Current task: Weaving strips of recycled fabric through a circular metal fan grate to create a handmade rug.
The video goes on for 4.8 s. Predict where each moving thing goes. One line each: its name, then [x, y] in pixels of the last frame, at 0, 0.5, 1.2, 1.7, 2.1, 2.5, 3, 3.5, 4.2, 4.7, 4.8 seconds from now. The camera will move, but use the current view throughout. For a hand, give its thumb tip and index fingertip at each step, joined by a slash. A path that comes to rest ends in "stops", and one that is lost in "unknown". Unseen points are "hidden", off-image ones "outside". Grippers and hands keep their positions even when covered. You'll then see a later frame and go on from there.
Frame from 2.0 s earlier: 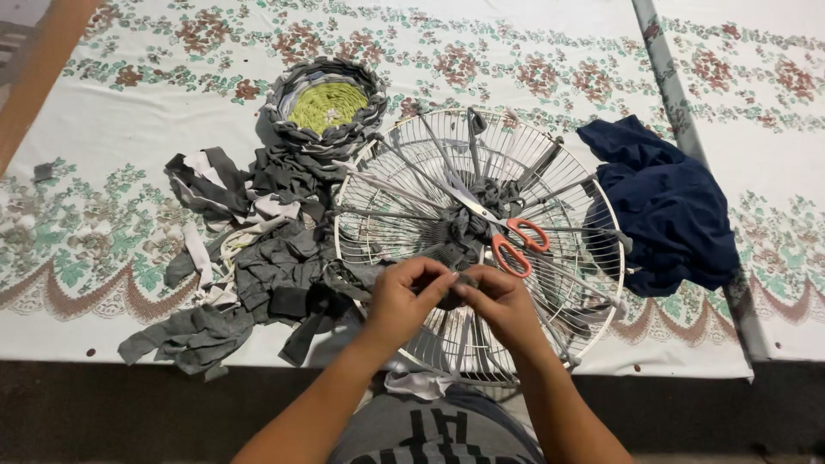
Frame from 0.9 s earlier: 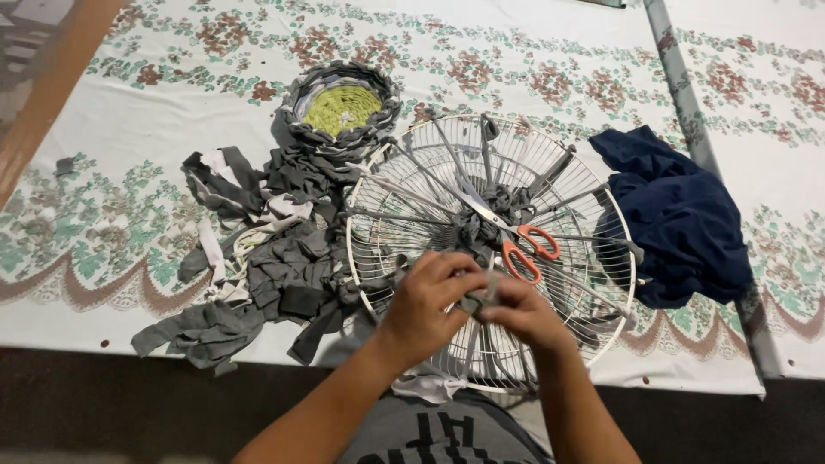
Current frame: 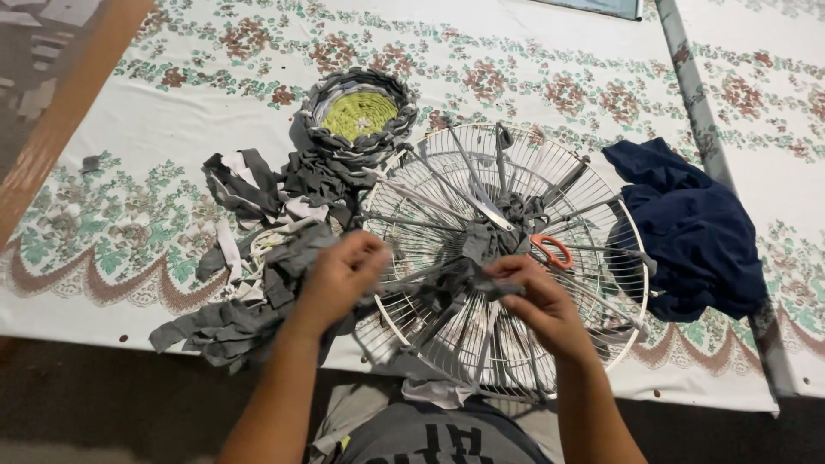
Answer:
orange-handled scissors: [516, 232] [516, 232] [516, 232] [516, 232] [516, 232] [529, 233] [548, 235] [507, 299] stops
long gray fabric strip: [470, 277] [493, 262] [493, 291] [513, 283] [470, 273] [460, 270] [443, 268] [410, 259] stops
left hand: [389, 259]/[389, 252] [426, 292]/[432, 278] [473, 292]/[461, 236] [458, 290]/[463, 276] [455, 280]/[460, 265] [449, 272]/[453, 253] [437, 256]/[440, 246] [399, 240]/[396, 229] [406, 246]/[404, 235] stops
right hand: [495, 299]/[492, 297] [571, 254]/[572, 257] [511, 312]/[517, 311] [575, 285]/[587, 280] [582, 245]/[577, 272] [527, 275]/[536, 245] [532, 268]/[541, 225] [519, 327]/[486, 316] [524, 322]/[491, 319] [522, 322]/[488, 319] [520, 322]/[484, 316]

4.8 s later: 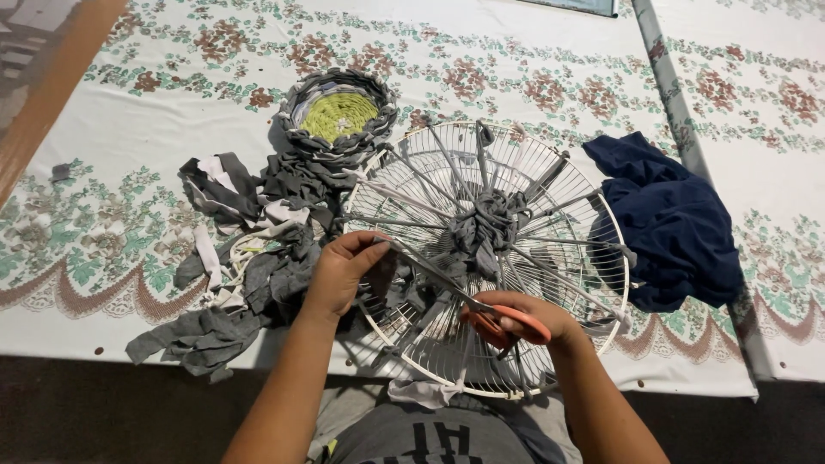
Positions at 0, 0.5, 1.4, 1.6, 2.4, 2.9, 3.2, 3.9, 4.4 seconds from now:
orange-handled scissors: [472, 300] [463, 295] [495, 251] [490, 244] [513, 243] [521, 244] [532, 247] [513, 248] [517, 250]
long gray fabric strip: [391, 262] [411, 274] [438, 278] [455, 279] [420, 265] [469, 278] [462, 271] stops
left hand: [386, 247]/[386, 237] [410, 263]/[405, 255] [437, 281]/[439, 268] [445, 285]/[454, 268] [322, 228]/[309, 203] [458, 287]/[461, 272] [455, 272]/[460, 255] [453, 270]/[458, 260] [463, 275]/[467, 266]
right hand: [500, 320]/[466, 315] [493, 315]/[455, 315] [470, 290]/[474, 251] [462, 284]/[471, 245] [480, 274]/[485, 238] [482, 284]/[491, 240] [478, 282]/[500, 234] [463, 274]/[491, 239] [467, 272]/[492, 239]

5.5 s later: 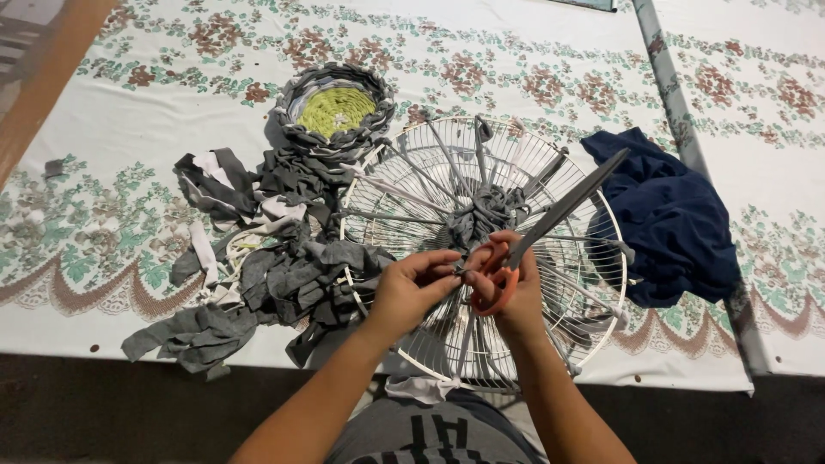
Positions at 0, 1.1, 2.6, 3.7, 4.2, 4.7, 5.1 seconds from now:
orange-handled scissors: [520, 247] [516, 246] [447, 288] [449, 289] [449, 288] [450, 288] [499, 240]
long gray fabric strip: [459, 269] [461, 275] [401, 256] [403, 255] [403, 254] [402, 256] [411, 266]
left hand: [459, 286]/[458, 258] [454, 287]/[458, 275] [405, 239]/[400, 228] [407, 240]/[402, 229] [407, 242]/[402, 232] [404, 241]/[401, 231] [412, 244]/[408, 236]
right hand: [467, 273]/[496, 236] [465, 271]/[493, 233] [438, 340]/[441, 293] [438, 334]/[441, 294] [439, 333]/[443, 297] [443, 337]/[445, 295] [495, 270]/[515, 250]

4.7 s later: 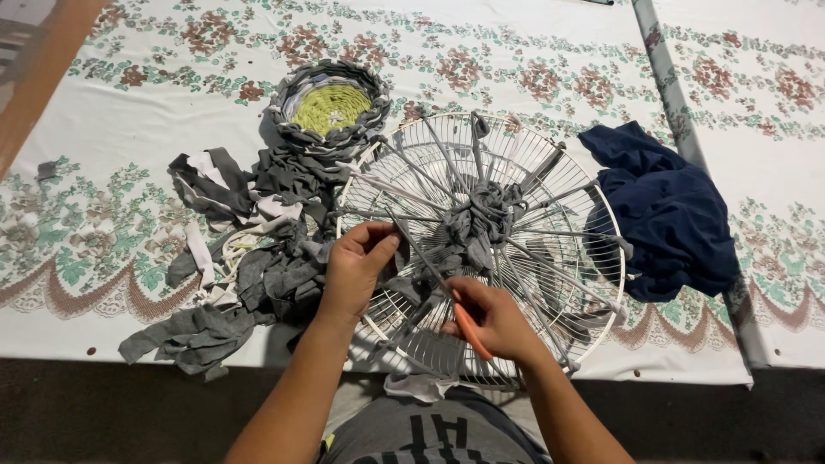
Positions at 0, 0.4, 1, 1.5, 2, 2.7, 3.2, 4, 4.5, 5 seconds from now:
orange-handled scissors: [446, 286] [495, 237] stops
long gray fabric strip: [397, 254] [406, 264] [449, 271] [471, 289] [459, 292] [458, 277] [456, 272] [459, 272] [453, 278] [450, 293]
left hand: [400, 238]/[396, 229] [407, 242]/[403, 234] [436, 270]/[451, 262] [459, 300]/[463, 287] [452, 299]/[447, 296] [455, 298]/[450, 264] [449, 285]/[450, 281] [449, 285]/[447, 283] [447, 285]/[439, 251] [439, 291]/[446, 286]
right hand: [440, 335]/[442, 293] [492, 267]/[512, 247] [550, 246]/[525, 235] [483, 283]/[482, 253] [456, 304]/[458, 299] [470, 281]/[470, 268] [462, 282]/[462, 273] [462, 284]/[465, 271] [457, 294]/[458, 280] [447, 307]/[451, 302]

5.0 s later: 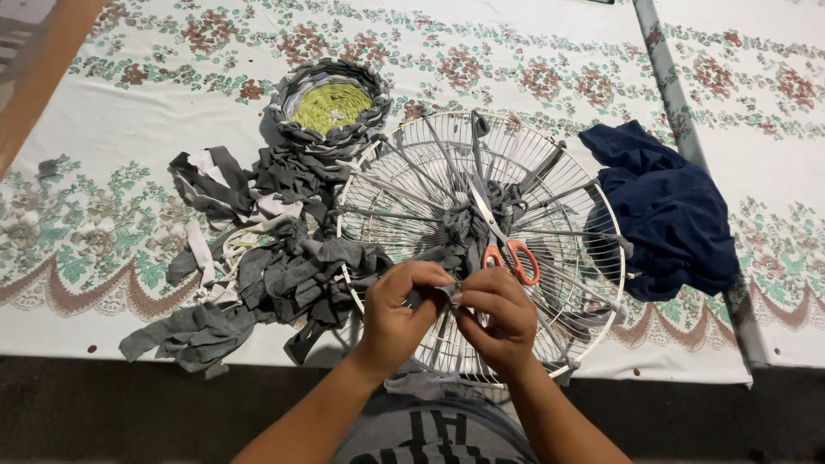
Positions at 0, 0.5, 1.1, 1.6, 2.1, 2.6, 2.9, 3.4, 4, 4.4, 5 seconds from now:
long gray fabric strip: [452, 291] [466, 290] [470, 293] [465, 287] [464, 286] [463, 281] [470, 291] [467, 290] [468, 290] [472, 291] [472, 275]
left hand: [442, 290]/[449, 284] [446, 295]/[453, 298] [452, 286]/[456, 287] [460, 295]/[459, 283] [451, 286]/[455, 280] [452, 282]/[454, 278] [473, 306]/[467, 289] [460, 304]/[461, 295] [459, 294]/[458, 293] [466, 294]/[467, 293] [433, 293]/[432, 281]
right hand: [450, 306]/[453, 300] [490, 275]/[483, 277] [493, 275]/[477, 279] [469, 290]/[473, 283] [481, 285]/[473, 285] [468, 287]/[463, 284] [482, 283]/[477, 285] [483, 285]/[472, 284] [476, 295]/[466, 291] [478, 290]/[476, 291] [538, 255]/[524, 258]

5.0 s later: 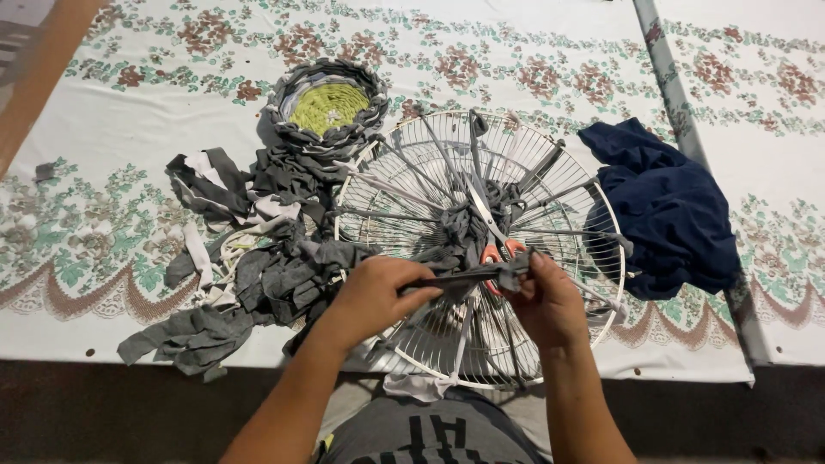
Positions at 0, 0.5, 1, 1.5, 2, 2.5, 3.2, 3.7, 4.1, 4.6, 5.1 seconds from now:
long gray fabric strip: [470, 275] [464, 250] [450, 268] [471, 252] [439, 272] [485, 254] [445, 254] [384, 235] [442, 248] [438, 242] [448, 260]
left hand: [431, 294]/[431, 281] [347, 260]/[355, 251] [414, 270]/[429, 253] [352, 262]/[364, 253] [380, 249]/[387, 241] [398, 288]/[413, 271] [359, 235]/[364, 242] [253, 186]/[271, 229] [390, 258]/[396, 253] [324, 246]/[333, 263] [397, 272]/[401, 280]
right hand: [537, 254]/[523, 257] [608, 241]/[598, 249] [481, 273]/[481, 273] [573, 277]/[574, 276] [492, 279]/[491, 284] [580, 265]/[570, 261] [501, 280]/[502, 271] [502, 300]/[498, 302] [484, 272]/[491, 267] [537, 244]/[536, 244] [481, 271]/[480, 269]

